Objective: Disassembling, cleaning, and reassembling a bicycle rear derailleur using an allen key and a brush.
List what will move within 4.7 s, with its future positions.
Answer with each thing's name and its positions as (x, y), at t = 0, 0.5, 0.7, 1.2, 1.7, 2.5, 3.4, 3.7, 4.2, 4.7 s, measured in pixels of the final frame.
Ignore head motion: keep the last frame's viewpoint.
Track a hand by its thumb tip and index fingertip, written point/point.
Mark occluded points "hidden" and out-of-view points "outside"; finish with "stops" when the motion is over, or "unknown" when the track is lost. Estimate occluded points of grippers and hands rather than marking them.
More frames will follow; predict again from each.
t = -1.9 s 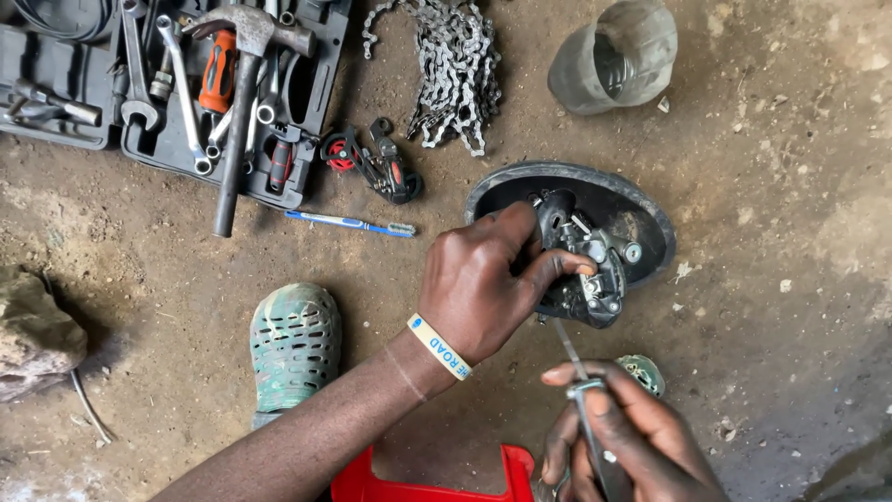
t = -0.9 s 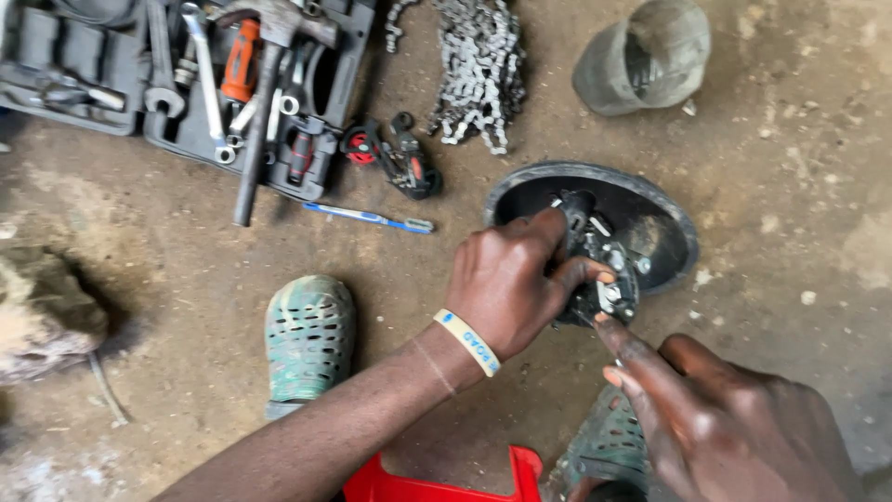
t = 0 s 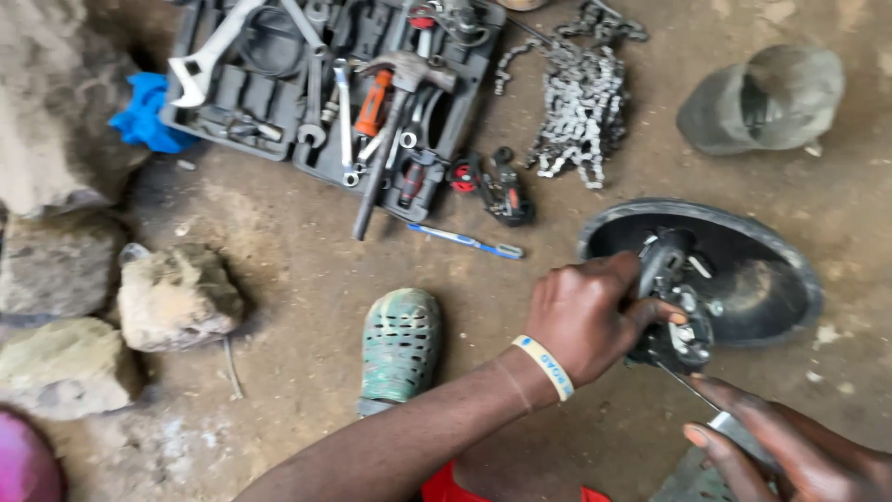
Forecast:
black and silver rear derailleur: (675, 321) (634, 345) (622, 354) (552, 314) (601, 385) (542, 371) (636, 290) (680, 263) (682, 239) (671, 239)
folding allen key multi-tool: (734, 432) (759, 277) (627, 184) (573, 185) (575, 268) (481, 337) (555, 269) (601, 248) (613, 236) (598, 229)
blue and white toothbrush: (466, 241) (466, 241) (466, 241) (466, 241) (466, 241) (473, 242) (870, 235) (861, 113) (775, 105) (770, 104)
left hand: (681, 314)/(630, 286) (638, 329)/(590, 308) (630, 338)/(582, 316) (555, 291)/(508, 237) (593, 353)/(572, 275) (531, 350)/(518, 341) (615, 266)/(593, 248) (674, 244)/(628, 211) (665, 229)/(628, 189) (656, 212)/(615, 191)
right hand: (711, 427)/(698, 379) (658, 270)/(730, 314) (561, 202)/(585, 104) (547, 199)/(557, 149) (555, 281)/(554, 259) (523, 263)/(504, 233) (864, 143)/(838, 137) (868, 138)/(859, 83) (843, 105)/(792, 55) (832, 113)/(806, 88)

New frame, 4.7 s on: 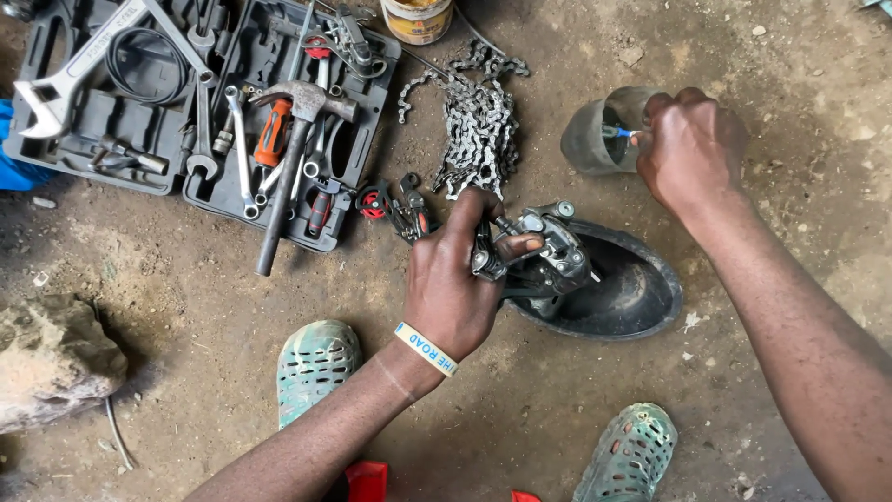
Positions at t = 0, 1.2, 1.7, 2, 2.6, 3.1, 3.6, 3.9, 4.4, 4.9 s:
black and silver rear derailleur: (546, 259) (574, 255) (596, 258) (606, 272) (467, 292) (461, 290) (500, 287) (501, 278) (512, 262) (554, 275)
folding allen key multi-tool: (485, 254) (526, 258) (557, 268) (563, 274) (414, 297) (404, 297) (442, 286) (444, 278) (463, 260) (504, 274)
blue and white toothbrush: (623, 134) (614, 345) (620, 331) (622, 330) (609, 385) (681, 252) (825, 224) (786, 175) (639, 150) (710, 347)
black plastic bowl: (596, 280) (596, 280) (596, 280) (596, 280) (596, 280) (600, 278) (723, 227) (727, 221) stops
left hand: (532, 236)/(497, 219) (569, 247)/(526, 220) (564, 274)/(559, 228) (579, 276)/(571, 232) (458, 279)/(416, 272) (448, 277)/(408, 273) (488, 274)/(449, 263) (492, 261)/(453, 252) (503, 244)/(470, 234) (543, 262)/(506, 246)
right hand: (668, 142)/(648, 120) (649, 401)/(645, 351) (619, 367)/(623, 327) (620, 364)/(622, 325) (638, 433)/(638, 379) (670, 285)/(698, 265) (790, 257)/(822, 247) (797, 196)/(800, 191) (653, 156)/(646, 147) (737, 396)/(731, 370)

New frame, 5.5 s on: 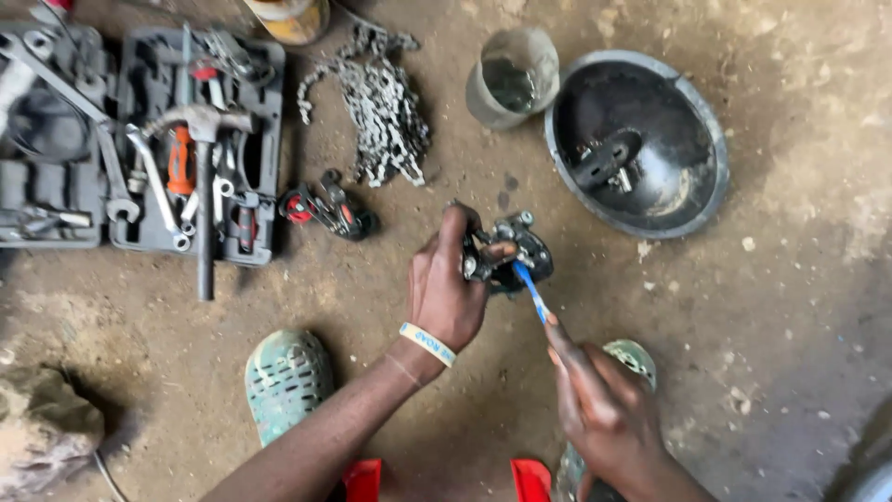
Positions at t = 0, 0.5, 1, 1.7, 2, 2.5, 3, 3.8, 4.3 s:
black and silver rear derailleur: (514, 255) (496, 245) (470, 237) (475, 230) (479, 235) (480, 234) (481, 241) (497, 242) (467, 252)
folding allen key multi-tool: (474, 258) (454, 251) (423, 245) (412, 247) (417, 250) (422, 253) (425, 253) (440, 261) (417, 264)
blue and white toothbrush: (539, 307) (520, 286) (529, 302) (514, 304) (518, 315) (509, 291) (582, 349) (543, 325) (554, 332)
left hand: (503, 246)/(472, 234) (467, 242)/(456, 224) (456, 228)/(423, 221) (459, 222)/(419, 220) (460, 228)/(423, 225) (474, 231)/(429, 221) (469, 234)/(431, 227) (490, 239)/(449, 227) (456, 244)/(422, 239)
right hand: (560, 354)/(550, 320) (542, 328)/(529, 297) (577, 364)/(553, 331) (559, 362)/(546, 334) (563, 378)/(548, 346) (550, 351)/(538, 322) (629, 473)/(614, 359) (585, 379)/(575, 339) (593, 377)/(590, 340)

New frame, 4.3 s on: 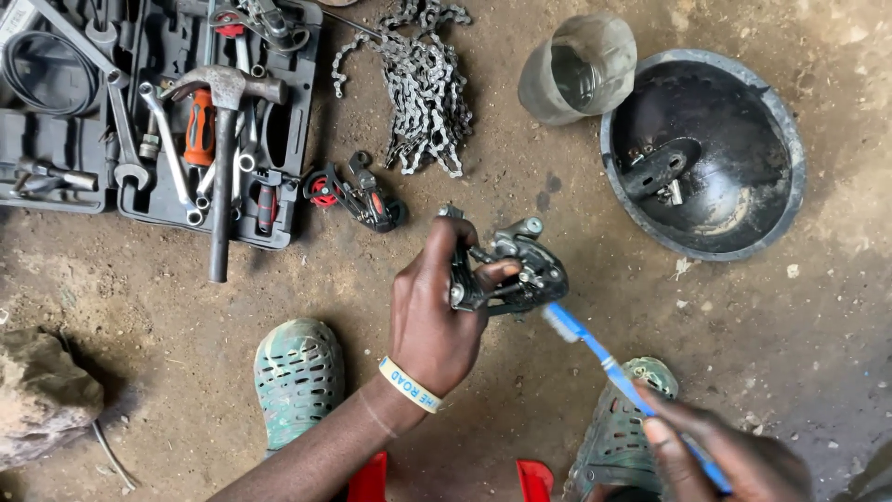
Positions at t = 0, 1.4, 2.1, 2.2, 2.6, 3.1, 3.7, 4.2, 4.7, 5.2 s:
black and silver rear derailleur: (521, 272) (512, 298) (515, 299) (514, 298) (558, 340) (577, 381) (541, 331) (561, 349) (558, 388) (614, 381)
folding allen key multi-tool: (463, 279) (451, 297) (455, 297) (454, 296) (497, 321) (527, 341) (616, 326) (613, 307) (644, 401) (738, 450)
blue and white toothbrush: (617, 376) (636, 204) (638, 115) (622, 105) (580, 103) stops
left hand: (509, 261)/(471, 252) (497, 284)/(463, 276) (502, 284)/(467, 277) (500, 283)/(465, 275) (557, 322)/(516, 297) (568, 353)/(546, 309) (536, 313)/(500, 273) (557, 335)/(514, 308) (564, 365)/(505, 320) (573, 354)/(546, 299)
right hand: (648, 424)/(646, 380) (643, 240)/(646, 225) (647, 135)/(651, 115) (640, 140)/(698, 95) (566, 288)/(549, 243) (531, 336)/(516, 295) (634, 342)/(609, 302) (581, 370)/(570, 268) (574, 464)/(562, 338) (595, 450)/(683, 358)

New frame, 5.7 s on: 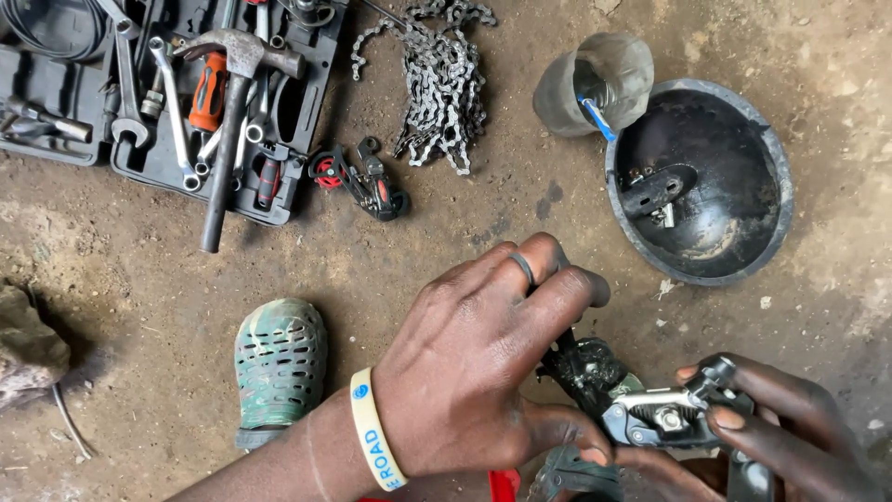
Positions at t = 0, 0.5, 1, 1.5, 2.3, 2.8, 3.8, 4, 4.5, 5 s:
black and silver rear derailleur: (641, 404) (626, 403) (569, 386) (587, 365) (607, 331) (561, 295) (583, 334) (555, 292) (567, 301) (579, 313)
folding allen key multi-tool: (750, 477) (732, 483) (650, 473) (666, 456) (705, 413) (672, 434) (702, 370) (675, 372) (705, 412) (759, 406)
left hand: (617, 459)/(590, 303) (603, 470)/(611, 285) (623, 416)/(633, 295) (591, 307)/(581, 360) (579, 266)/(622, 298) (564, 267)/(563, 280) (552, 300)/(561, 309) (563, 283)/(571, 295) (601, 324)/(583, 312) (542, 361)/(556, 290)
right hand: (628, 459)/(714, 394) (611, 459)/(691, 404) (529, 482)/(563, 376) (540, 467)/(621, 366) (537, 367)/(673, 360) (543, 386)/(613, 296) (668, 319)/(652, 315) (631, 325)/(635, 317) (651, 363)/(655, 352) (695, 363)/(685, 349)

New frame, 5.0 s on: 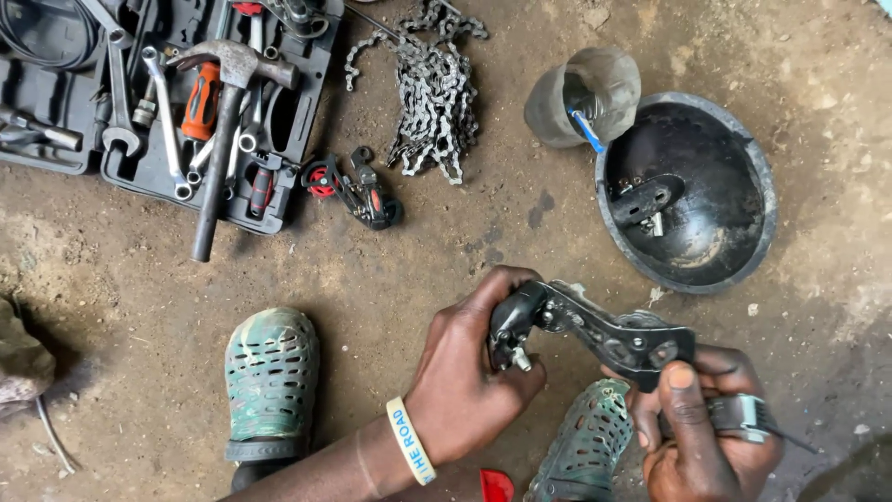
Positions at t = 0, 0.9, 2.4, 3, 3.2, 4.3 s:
black and silver rear derailleur: (564, 323) (517, 320) (494, 333) (496, 333) (497, 338) (443, 312)
folding allen key multi-tool: (739, 416) (611, 411) (604, 428) (582, 400) (571, 401) (559, 300)
left hand: (528, 371)/(542, 302) (532, 347)/(530, 281) (527, 346)/(504, 310) (512, 333)/(502, 306) (512, 327)/(497, 305) (476, 291)/(451, 290)
right hand: (677, 373)/(669, 358) (560, 418)/(560, 382) (560, 410)/(549, 380) (547, 402)/(533, 350) (533, 411)/(541, 360) (528, 308)/(543, 277)

